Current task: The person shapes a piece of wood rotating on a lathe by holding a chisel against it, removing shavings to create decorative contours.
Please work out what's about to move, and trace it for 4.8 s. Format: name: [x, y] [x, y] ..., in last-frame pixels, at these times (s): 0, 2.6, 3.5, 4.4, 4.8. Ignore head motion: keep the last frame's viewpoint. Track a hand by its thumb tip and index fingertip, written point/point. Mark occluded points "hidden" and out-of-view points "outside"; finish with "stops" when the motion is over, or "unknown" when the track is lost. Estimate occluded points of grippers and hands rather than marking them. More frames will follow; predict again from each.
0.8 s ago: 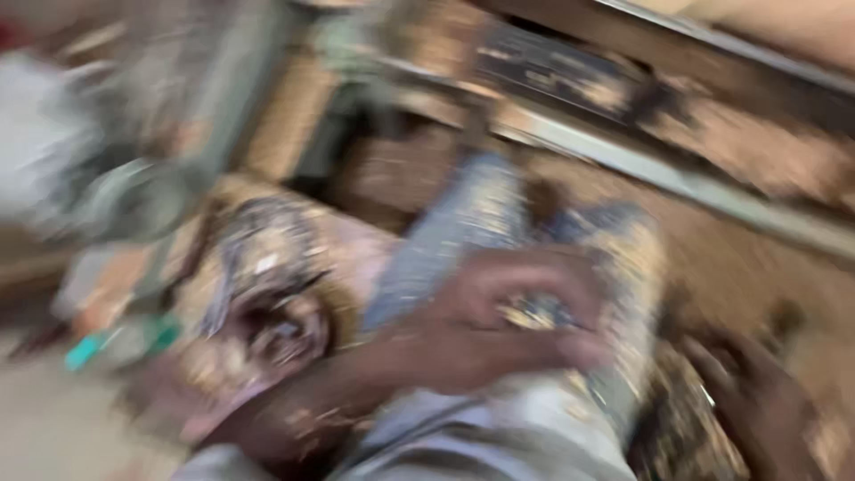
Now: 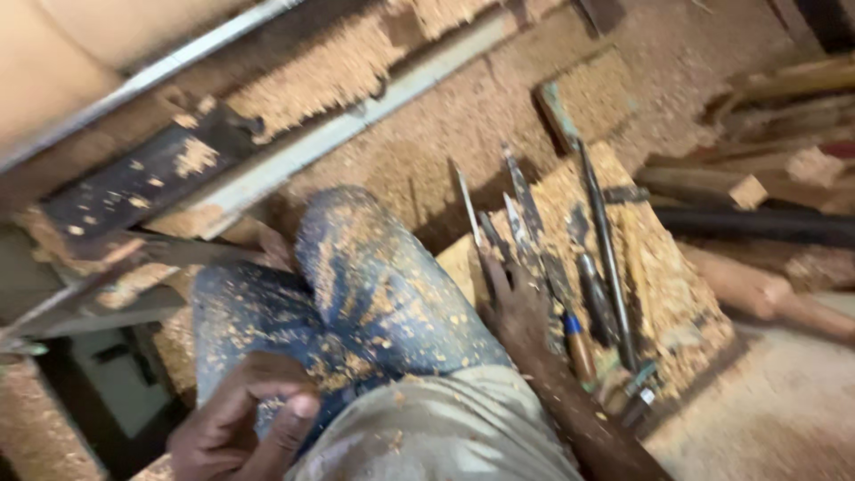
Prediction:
metal divider calipers: hidden [452, 145] [174, 86] [179, 56] [328, 148]
left hand: [310, 393]/[306, 391] [389, 199]/[403, 187] [221, 75]/[246, 70] [223, 52]/[251, 53] [267, 274]/[284, 267]
right hand: [479, 308]/[487, 263] [502, 202]/[496, 209] [285, 123]/[281, 153] [288, 104]/[278, 127] [369, 174]/[373, 164]

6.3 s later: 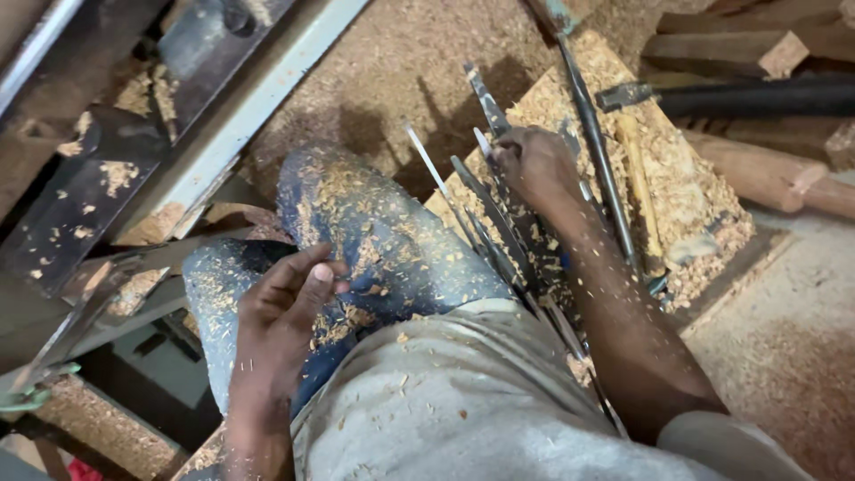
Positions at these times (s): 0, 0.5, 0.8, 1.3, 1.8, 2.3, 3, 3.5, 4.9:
long flat steel chisel with pointed tip: [514, 207] [514, 207] [514, 207] [531, 185] [430, 278] [79, 322] [58, 317] [47, 314] [15, 321]
left hand: [325, 273]/[329, 252] [317, 292]/[320, 267] [322, 292]/[323, 267] [323, 280]/[323, 258] [430, 288]/[399, 217] [34, 148]/[96, 132] outside/[53, 105] outside/[58, 90] outside/[64, 104]
right hand: [500, 151]/[502, 139] [508, 120]/[515, 110] [510, 196]/[514, 195] [507, 145]/[513, 132] [446, 179]/[465, 161] [261, 312]/[257, 235] [178, 324]/[173, 248] [169, 335]/[157, 250] [161, 343]/[165, 251]

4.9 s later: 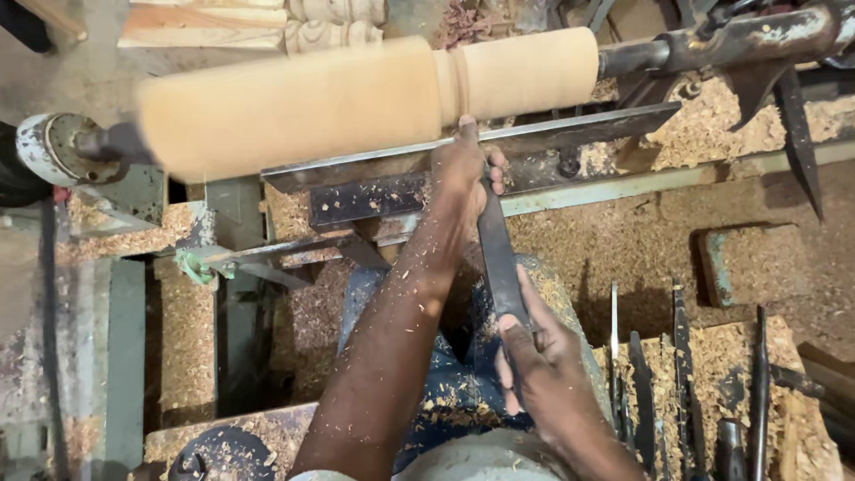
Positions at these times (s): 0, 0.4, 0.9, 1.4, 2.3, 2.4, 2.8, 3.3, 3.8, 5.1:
long flat steel chisel with pointed tip: [498, 257] [509, 255] [518, 248] [524, 250] [523, 244] [502, 252] [546, 241] [514, 250] [504, 259] [542, 246]
left hand: [466, 117]/[483, 137] [460, 115]/[480, 133] [451, 113]/[483, 139] [450, 117]/[471, 138] [430, 126]/[456, 142] [439, 119]/[471, 148] [432, 132]/[458, 142] [441, 126]/[457, 143] [444, 117]/[469, 143] [439, 128]/[466, 148]
right hand: [501, 321]/[522, 264] [517, 314]/[529, 258] [537, 301]/[542, 247] [543, 297]/[544, 245] [558, 291]/[552, 247] [524, 318]/[529, 268] [590, 280]/[569, 241] [545, 314]/[541, 261] [519, 315]/[526, 263] [586, 293]/[571, 255]

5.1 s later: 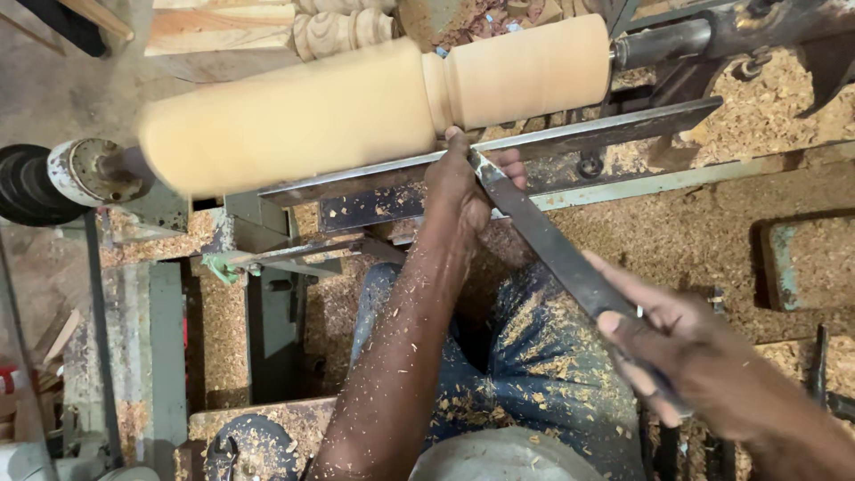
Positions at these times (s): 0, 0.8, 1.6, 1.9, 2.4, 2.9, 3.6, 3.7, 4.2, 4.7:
long flat steel chisel with pointed tip: [561, 261] [559, 257] [551, 262] [568, 258] [480, 271] [560, 260] [475, 278] [462, 276] [538, 263] [527, 261]
left hand: [450, 128]/[483, 145] [442, 131]/[477, 144] [482, 112]/[508, 124] [479, 109]/[512, 125] [507, 109]/[517, 108] [485, 109]/[517, 122] [503, 117]/[514, 117] [506, 117]/[517, 123] [488, 112]/[512, 123] [480, 109]/[511, 118]
right hand: [604, 324]/[592, 274] [603, 314]/[597, 268] [560, 338]/[572, 267] [585, 329]/[599, 267] [424, 347]/[474, 249] [555, 330]/[561, 257] [417, 357]/[476, 256] [405, 355]/[463, 258] [532, 324]/[540, 256] [521, 327]/[536, 263]

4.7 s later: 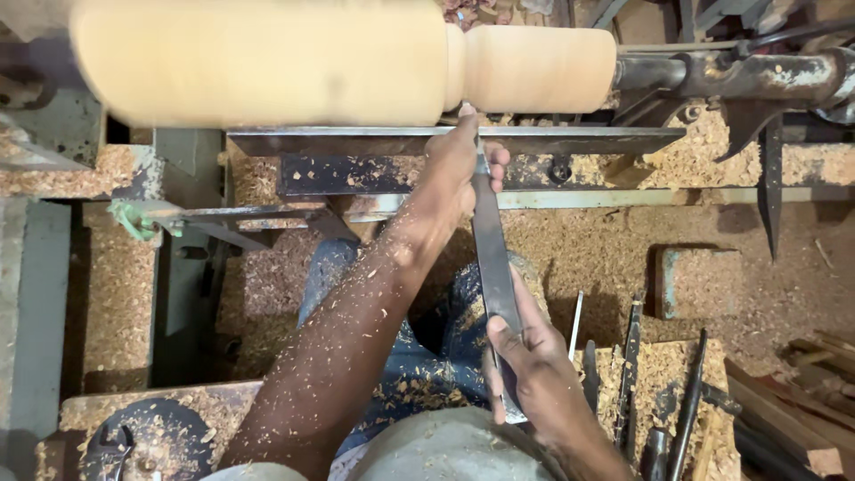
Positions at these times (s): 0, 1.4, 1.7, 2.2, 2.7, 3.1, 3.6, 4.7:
long flat steel chisel with pointed tip: [493, 261] [562, 267] [542, 277] [528, 271] [555, 258] [553, 265] [529, 272] [559, 269]
left hand: [466, 105]/[489, 122] [525, 131]/[554, 152] [513, 120]/[537, 158] [517, 109]/[536, 148] [508, 106]/[539, 143] [511, 101]/[544, 143] [518, 112]/[538, 153] [512, 114]/[529, 142]
right hand: [491, 322]/[504, 263] [579, 331]/[585, 274] [555, 341]/[566, 289] [538, 325]/[554, 275] [586, 317]/[586, 259] [570, 322]/[575, 267] [539, 320]/[557, 276] [580, 324]/[581, 271]

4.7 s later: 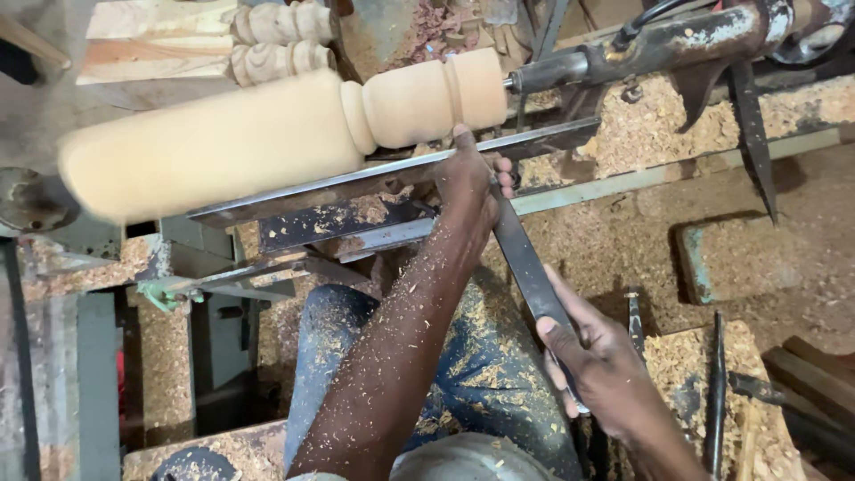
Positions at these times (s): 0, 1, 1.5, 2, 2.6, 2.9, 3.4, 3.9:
long flat steel chisel with pointed tip: [526, 267] [534, 271] [534, 274] [518, 276] [512, 277] [555, 258] [509, 278] [515, 274]
left hand: [458, 126]/[486, 147] [442, 131]/[485, 154] [444, 127]/[485, 153] [453, 126]/[494, 158] [455, 133]/[505, 162] [442, 137]/[490, 153] [444, 138]/[493, 168] [444, 137]/[487, 162]
right hand: [538, 322]/[544, 267] [560, 325]/[556, 274] [559, 341]/[556, 285] [538, 350]/[544, 298] [534, 361]/[541, 302] [606, 332]/[593, 273] [545, 346]/[550, 297] [528, 336]/[534, 278]

